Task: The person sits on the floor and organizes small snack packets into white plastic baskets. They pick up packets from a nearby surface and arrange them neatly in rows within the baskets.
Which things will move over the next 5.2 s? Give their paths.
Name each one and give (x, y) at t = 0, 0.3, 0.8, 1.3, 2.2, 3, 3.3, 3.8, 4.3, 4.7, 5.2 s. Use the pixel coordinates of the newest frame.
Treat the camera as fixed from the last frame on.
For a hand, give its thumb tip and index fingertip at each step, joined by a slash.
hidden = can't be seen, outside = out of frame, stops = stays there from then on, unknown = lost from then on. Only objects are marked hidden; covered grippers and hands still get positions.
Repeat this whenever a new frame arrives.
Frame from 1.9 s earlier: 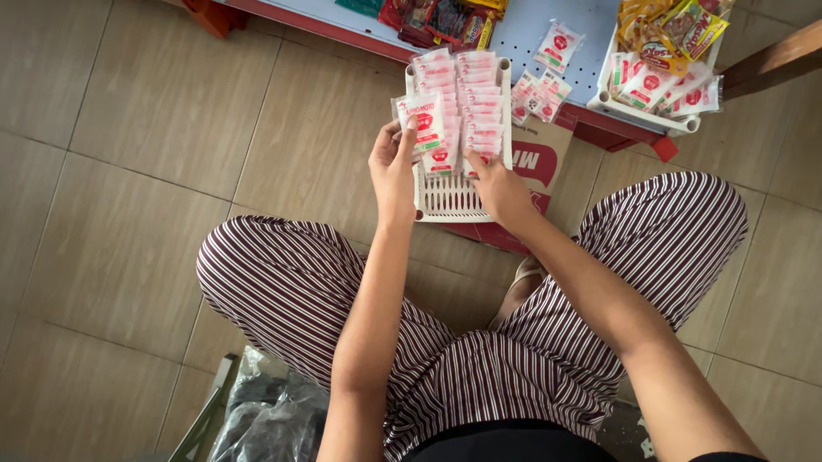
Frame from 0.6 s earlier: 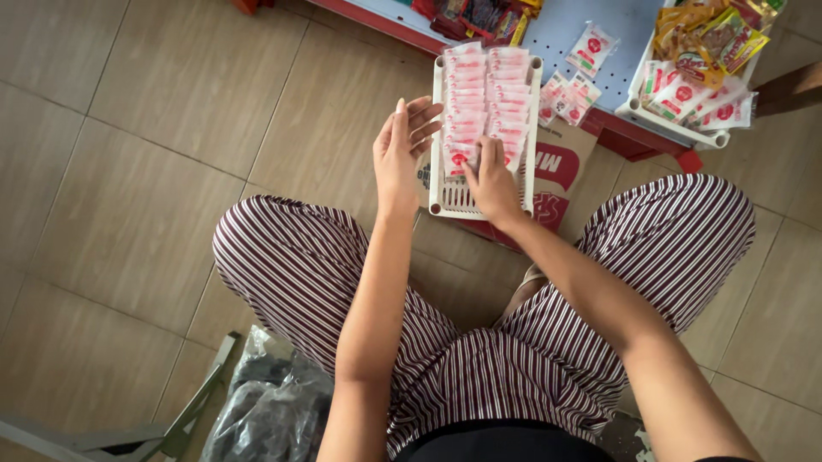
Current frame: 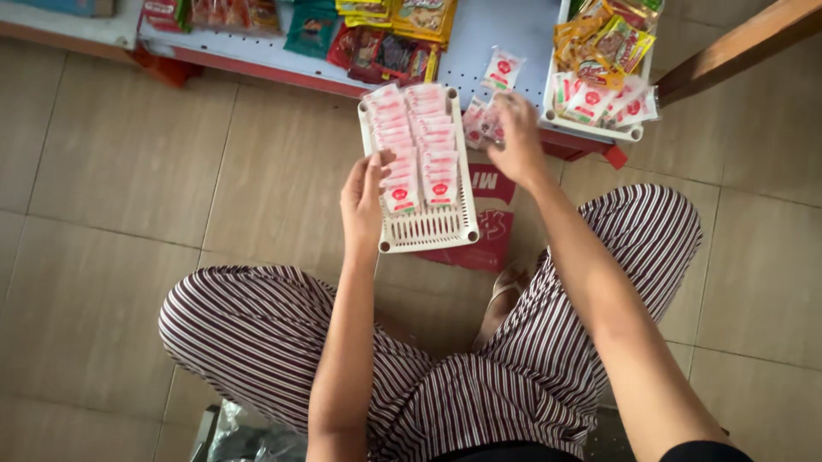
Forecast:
white and red seasoning packet: (475, 123) (476, 122) (475, 111) (403, 150) (394, 158) (382, 159) (408, 169) (449, 186) (442, 195) (441, 196) (437, 207)
white and red seasoning packet: (493, 126) (490, 137) (485, 155) (466, 187) (447, 145) (445, 184) (442, 192) hidden hidden hidden hidden
left hand: (374, 162)/(387, 156) (406, 167)/(414, 160) (417, 169)/(417, 152) (407, 155)/(398, 148) (387, 158)/(388, 146) (367, 152)/(374, 146) (393, 161)/(393, 154) (371, 157)/(391, 153) (371, 157)/(394, 154) (372, 157)/(395, 155) (378, 159)/(398, 155)
right hand: (487, 140)/(493, 92) (485, 131)/(477, 99) (483, 136)/(489, 117) (461, 187)/(448, 151) (464, 151)/(465, 142) (453, 183)/(456, 164) (453, 175)/(457, 158) (464, 189)/(465, 184) (452, 197)/(468, 174) (456, 197)/(464, 178) (437, 223)/(428, 201)

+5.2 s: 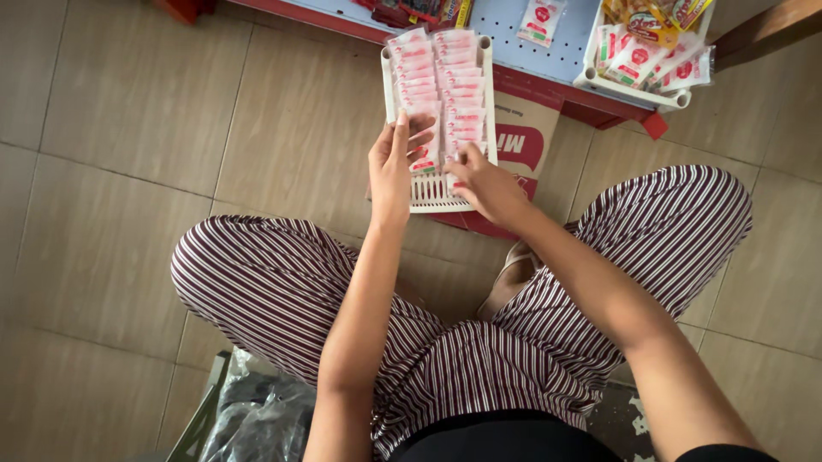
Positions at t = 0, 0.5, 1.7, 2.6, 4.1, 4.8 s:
white and red seasoning packet: (460, 175) (473, 161) stops
white and red seasoning packet: (541, 18) (541, 18) (462, 67) (440, 148) (431, 147) (425, 155)
left hand: (400, 120)/(421, 116) (408, 124)/(430, 122) (424, 101)/(445, 99) (429, 139)/(425, 131) (414, 135)/(414, 128) (427, 141)/(403, 99)
right hand: (455, 192)/(448, 168) (456, 188)/(451, 158) (487, 89)/(486, 71) (451, 131)/(449, 124) (443, 170)/(426, 152) (446, 164)/(446, 152)

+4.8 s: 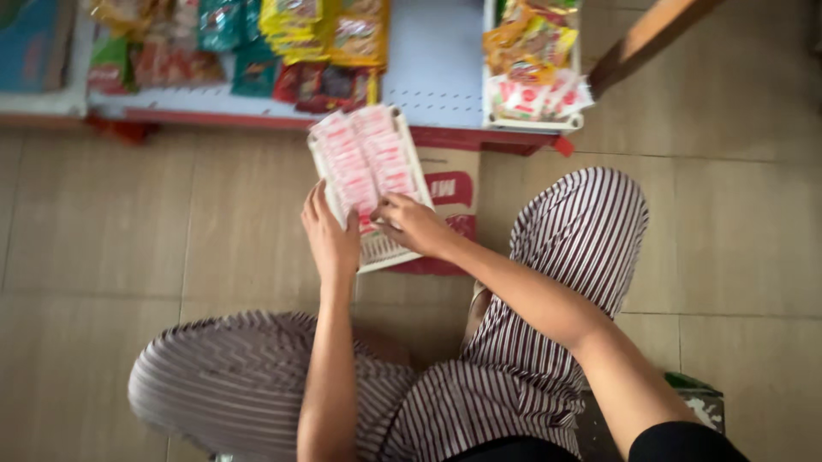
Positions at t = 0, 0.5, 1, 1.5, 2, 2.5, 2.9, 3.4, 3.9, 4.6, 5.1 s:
white and red seasoning packet: (524, 98) (524, 98) (524, 98) (549, 93) (517, 76) (367, 189) (357, 200) (371, 191) (391, 174) (384, 177) (389, 182)
white and red seasoning packet: hidden hidden hidden hidden hidden hidden hidden hidden (349, 189) (367, 195) (361, 195)
white and red seasoning packet: hidden hidden hidden hidden (604, 54) (449, 134) (432, 144) stops
left hand: (354, 212)/(321, 181) (511, 142)/(506, 97) (543, 101)/(523, 68) (552, 100)/(548, 79) (506, 74)/(497, 68) (353, 190)/(337, 176) (339, 207)/(339, 201) (350, 200)/(354, 192) (340, 195)/(342, 186) (363, 194)/(367, 188) (362, 192)/(351, 183)
right hand: (377, 228)/(375, 217) (573, 85)/(594, 66) (569, 89)/(592, 71) (582, 79)/(590, 68) (615, 52)/(615, 51) (458, 129)/(457, 131) (452, 122)/(455, 113) (392, 185)/(389, 188) (393, 193)/(389, 158) (394, 186)/(392, 163) (401, 190)/(400, 175)

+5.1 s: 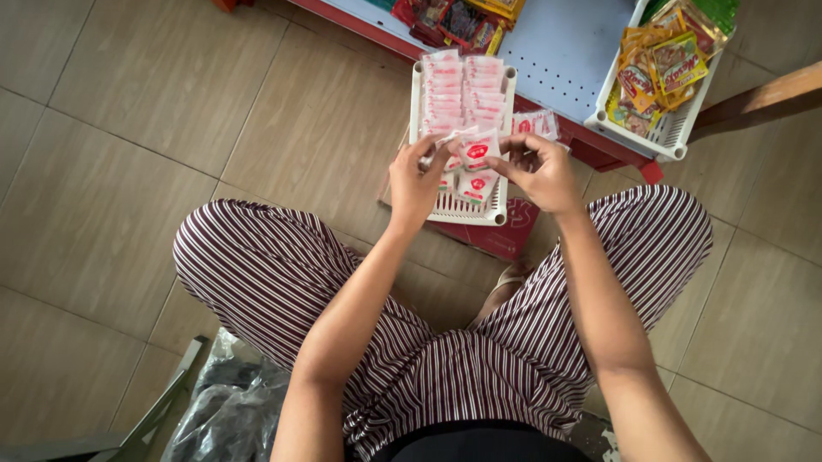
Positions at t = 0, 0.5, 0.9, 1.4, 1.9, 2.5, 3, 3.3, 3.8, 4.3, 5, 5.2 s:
white and red seasoning packet: (478, 150) (482, 184) (474, 189) stops
white and red seasoning packet: (448, 151) (417, 122) (420, 123) (419, 127) (420, 126) (426, 128) (452, 147) (466, 146) (438, 172) stops
left hand: (451, 149)/(444, 136) (401, 120)/(402, 115) (405, 120)/(408, 113) (404, 123)/(407, 116) (406, 122)/(408, 116) (409, 125)/(413, 121) (436, 137)/(434, 145) (380, 111)/(386, 115) (383, 109)/(388, 111) stops
right hand: (488, 164)/(493, 148) (485, 199)/(498, 172) (478, 204)/(494, 161) (471, 208)/(472, 170) (477, 199)/(473, 155) (481, 182)/(495, 133) (466, 166)/(465, 152) (464, 173)/(466, 158) (444, 189)/(464, 159) (449, 191)/(428, 168) (441, 188)/(437, 137) (442, 187)/(438, 132)

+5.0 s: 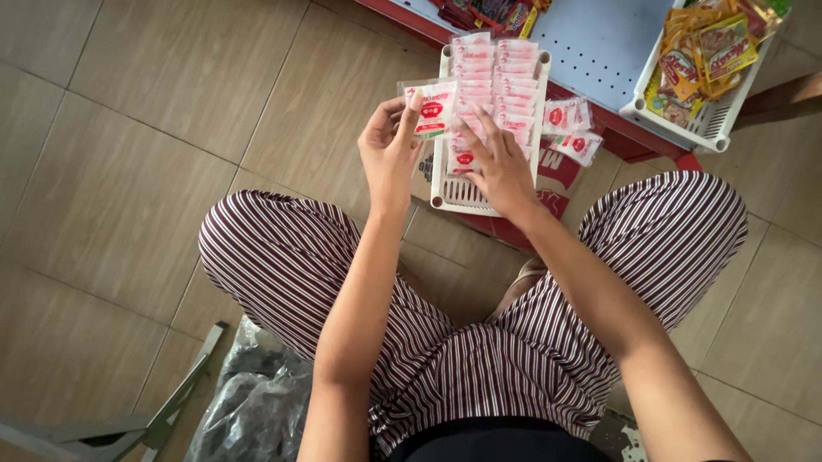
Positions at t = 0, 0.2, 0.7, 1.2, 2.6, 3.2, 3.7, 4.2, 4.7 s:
white and red seasoning packet: (430, 109) (430, 109) (429, 107) (431, 106) (434, 113) (460, 125) (489, 151) (487, 154) (467, 169)
left hand: (414, 102)/(419, 102) (415, 101)/(419, 102) (413, 100)/(420, 101) (415, 99)/(420, 100) (419, 106)/(423, 106) (437, 117)/(447, 114) (422, 106)/(442, 106) (471, 170)/(458, 144) (458, 137)/(449, 124)
right hand: (465, 178)/(463, 125) (465, 177)/(464, 120) (464, 176)/(468, 123) (469, 174)/(472, 139) (462, 178)/(464, 125) (488, 153)/(492, 120) (499, 166)/(507, 156) (496, 169)/(494, 160) (472, 179)/(483, 170)

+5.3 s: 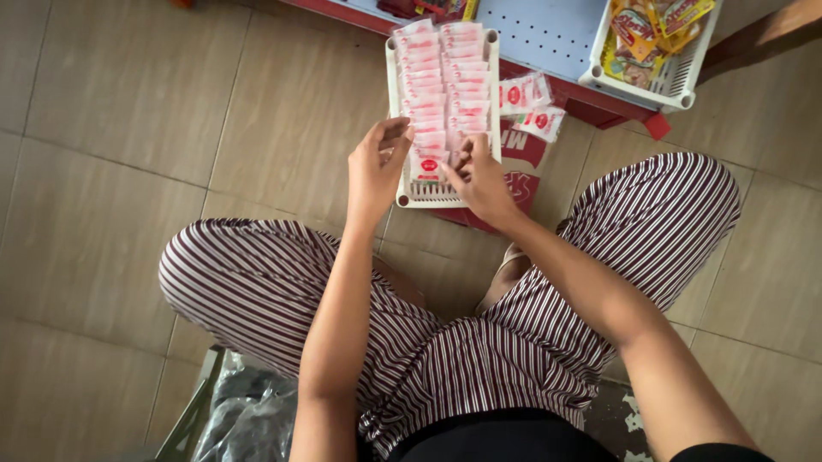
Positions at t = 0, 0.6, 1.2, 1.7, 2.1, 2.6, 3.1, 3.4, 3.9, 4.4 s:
white and red seasoning packet: (520, 94) (521, 96) (526, 85) (461, 144) (443, 134) (488, 114) (465, 167) stops
left hand: (410, 132)/(403, 120) (437, 138)/(438, 120) (431, 137)/(430, 119) (452, 155)/(447, 140) (428, 133)/(423, 126) (397, 119)/(400, 112) (381, 113)/(387, 105) stops
right hand: (444, 167)/(465, 143) (516, 113)/(538, 87) (548, 80)/(570, 58) (479, 132)/(488, 97) (460, 163)/(466, 124) (486, 146)/(493, 105) (469, 184)/(477, 151) (466, 188)/(477, 153) (454, 187)/(463, 142) (460, 185)/(468, 139)

